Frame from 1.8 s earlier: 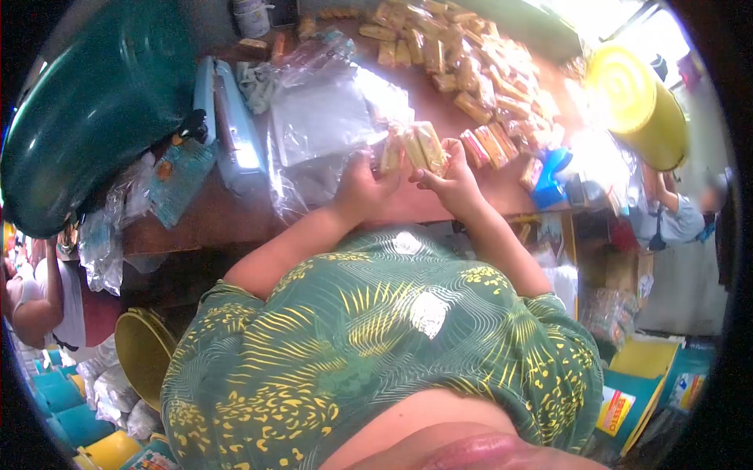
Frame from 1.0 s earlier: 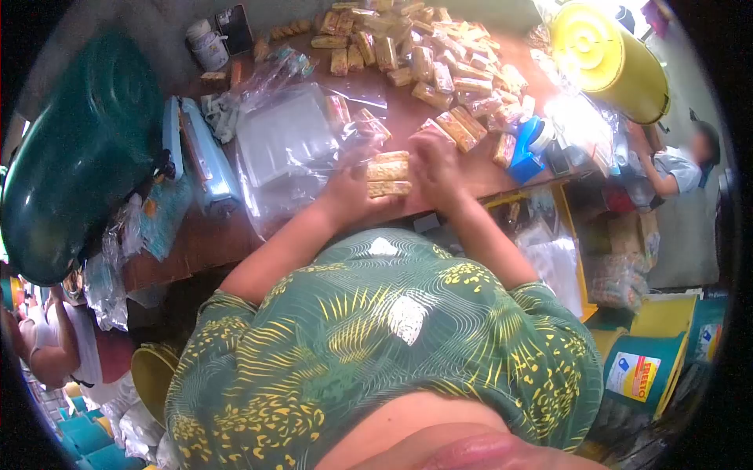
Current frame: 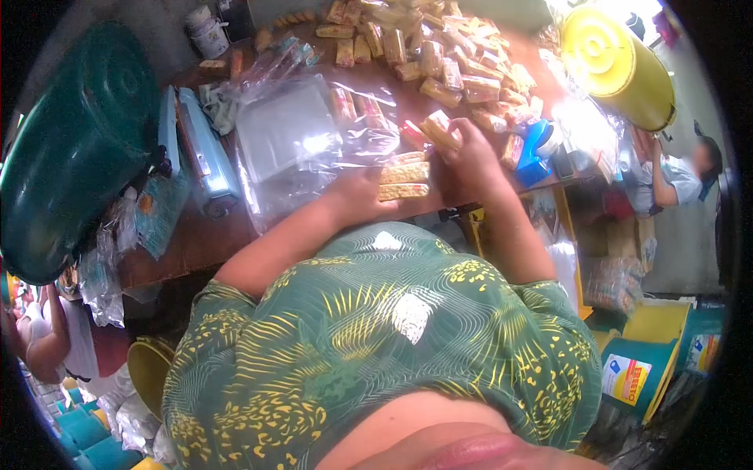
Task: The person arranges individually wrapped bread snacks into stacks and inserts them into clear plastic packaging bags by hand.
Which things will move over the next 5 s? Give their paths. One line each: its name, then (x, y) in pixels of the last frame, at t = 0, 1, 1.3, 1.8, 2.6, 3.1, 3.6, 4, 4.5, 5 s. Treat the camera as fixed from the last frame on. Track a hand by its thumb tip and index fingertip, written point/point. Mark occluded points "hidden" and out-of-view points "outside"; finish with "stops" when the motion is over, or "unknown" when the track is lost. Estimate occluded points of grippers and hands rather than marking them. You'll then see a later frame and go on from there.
stack of wrapped bread snacks: (404, 176) (407, 160) (401, 163) (422, 157) (418, 160) (396, 153) (386, 132) (347, 105) (265, 120) (258, 114)
clear plastic bag: (367, 122) (367, 122) (368, 106) (331, 36) (390, 133) (387, 134) (389, 136) (381, 127) (295, 142) (283, 135)
left hand: (395, 204)/(389, 146) (406, 198)/(398, 125) (390, 139)/(389, 112) (333, 90)/(335, 60) (393, 176)/(398, 154) (378, 186)/(380, 157) (385, 192)/(399, 161) (426, 214)/(454, 184) (271, 153)/(279, 121) (348, 155)/(352, 119)
right hand: (447, 143)/(455, 125) (409, 176)/(420, 130) (405, 198)/(410, 141) (417, 190)/(434, 142) (415, 183)/(433, 143) (424, 184)/(427, 143) (404, 192)/(404, 185) (363, 150)/(357, 138) (355, 92)/(352, 81) (429, 106)/(435, 82)

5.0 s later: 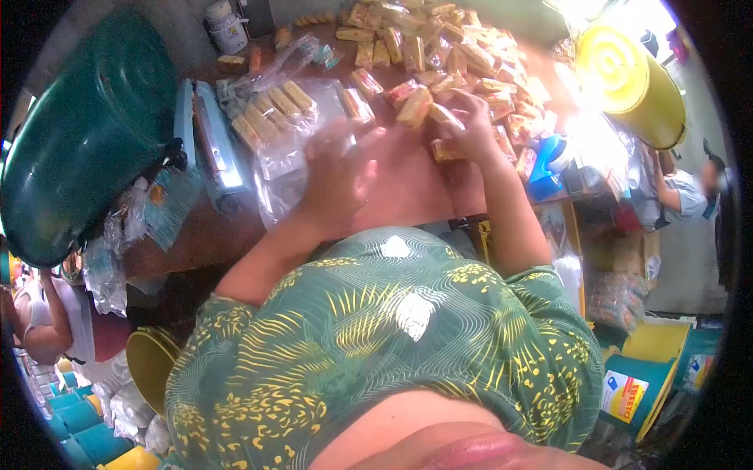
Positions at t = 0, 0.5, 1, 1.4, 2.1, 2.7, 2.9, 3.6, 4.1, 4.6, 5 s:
stack of wrapped bread snacks: hidden hidden (415, 174) (418, 153) (418, 164) (419, 169) (416, 160) (415, 162) (416, 165) (413, 171) (409, 161)
wrapped bread snack: (446, 117) (454, 153) (452, 144) (428, 177) (419, 180) (420, 186) (418, 177) (416, 173) (416, 173) hidden hidden
wrapped bread snack: (504, 142) (504, 142) (504, 142) (504, 142) (468, 136) (437, 134) (437, 134) (437, 134) (423, 130) hidden hidden
wrapped bread snack: hidden hidden hidden hidden hidden (452, 111) (466, 129) (410, 190) (412, 189) hidden hidden
left hand: (365, 162)/(371, 126) (398, 140)/(390, 116) (402, 192)/(399, 152) (411, 176)/(395, 134) (416, 191)/(406, 137) (416, 195)/(406, 138) (415, 188)/(400, 134) (416, 207)/(404, 135) (411, 200)/(407, 137) (411, 195)/(408, 129) (373, 176)/(378, 153)
right hand: (446, 117)/(453, 93) (457, 171)/(463, 164) (456, 148)/(454, 142) (433, 190)/(439, 177) (472, 137)/(474, 125) (463, 116)/(461, 101) (474, 144)/(479, 130) (435, 209)/(432, 198) (437, 131)/(430, 122) (411, 207)/(412, 146) (407, 191)/(414, 141)

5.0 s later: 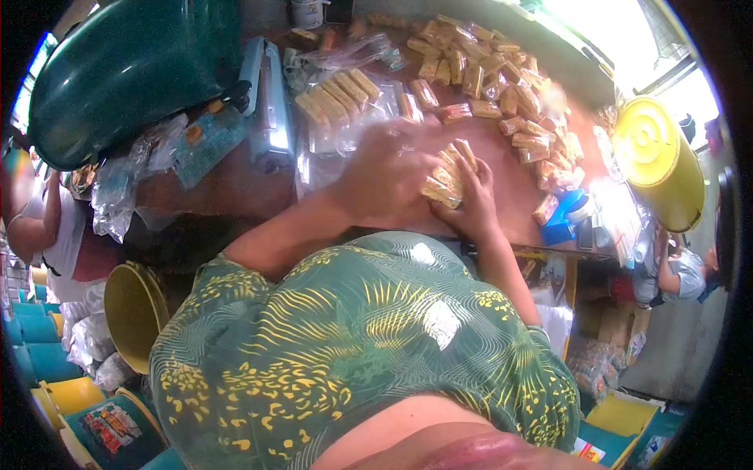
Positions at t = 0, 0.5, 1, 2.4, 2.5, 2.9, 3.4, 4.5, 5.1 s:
stack of wrapped bread snacks: (338, 99) (338, 99) (338, 99) (436, 151) (435, 147) (451, 147) (460, 152) hidden (472, 216)
clear plastic bag: (349, 117) (353, 131) (360, 139) (447, 170) (451, 172) (462, 190) (472, 194) (514, 175) (486, 181)
stack of wrapped bread snacks: (449, 175) (386, 181) (387, 168) (457, 190) (458, 196) (461, 201) (473, 207) hidden (501, 178)
left hand: (420, 175)/(430, 156) (354, 159)/(371, 139) (355, 169)/(354, 170) (482, 246)/(496, 240) (488, 263)/(504, 259) (451, 184)/(470, 162) (468, 199)/(484, 173) (483, 198)/(474, 182) (479, 186)/(486, 136)
right hand: (440, 202)/(460, 158) (396, 215)/(397, 156) (391, 191)/(405, 148) (469, 223)/(478, 209) (462, 223)/(473, 209) (473, 221)/(476, 221) (484, 234)/(491, 222) (545, 204)/(545, 190) (508, 213)/(545, 165)

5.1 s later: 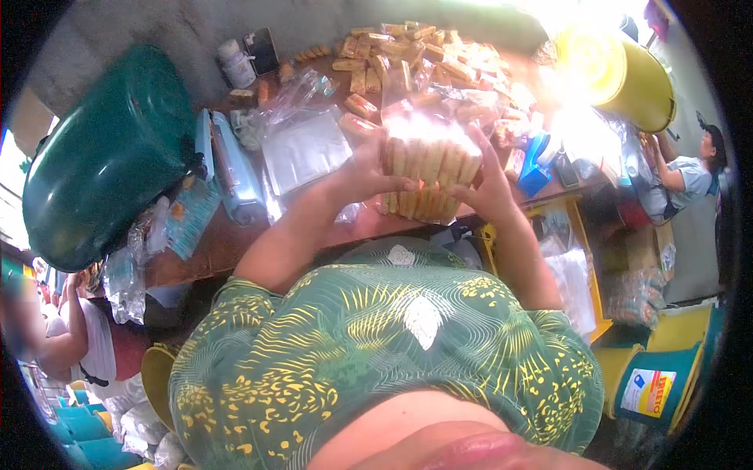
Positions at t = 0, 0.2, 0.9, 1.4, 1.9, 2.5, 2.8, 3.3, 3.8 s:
clear plastic bag: (428, 164) (430, 154) (447, 182) (414, 191) (415, 177) (419, 162) (410, 171) (415, 182) (422, 181)
left hand: (410, 171)/(401, 124) (412, 159)/(406, 129) (424, 189)/(423, 177) (413, 182)/(419, 171) (399, 130)/(401, 118) (417, 134)/(420, 132) (416, 140)/(415, 142) (408, 165)/(408, 157) (406, 162)/(420, 148)
right hand: (451, 184)/(474, 123) (448, 173)/(463, 126) (467, 149)/(451, 154) (423, 166)/(418, 152) (421, 132)/(425, 140) (420, 123)/(413, 106) (425, 149)/(428, 109) (440, 162)/(436, 154) (436, 163)/(436, 152)

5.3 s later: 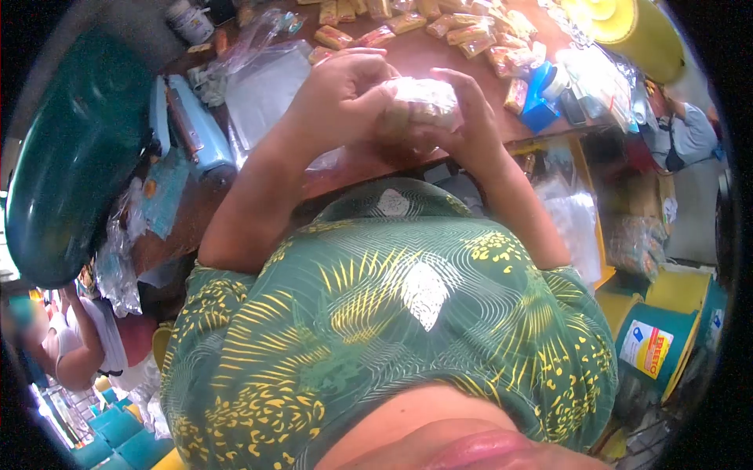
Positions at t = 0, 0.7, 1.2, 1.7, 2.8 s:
clear plastic bag: (418, 112) (426, 119) (406, 122) (420, 125) (438, 129)
left hand: (389, 86)/(388, 91) (406, 91)/(396, 96) (405, 92)/(401, 91) (401, 86)/(394, 73) (404, 63)/(411, 76)
right hand: (421, 121)/(443, 71) (546, 119)/(545, 123) (429, 131)/(444, 110) (470, 120)/(471, 130) (431, 104)/(449, 86)

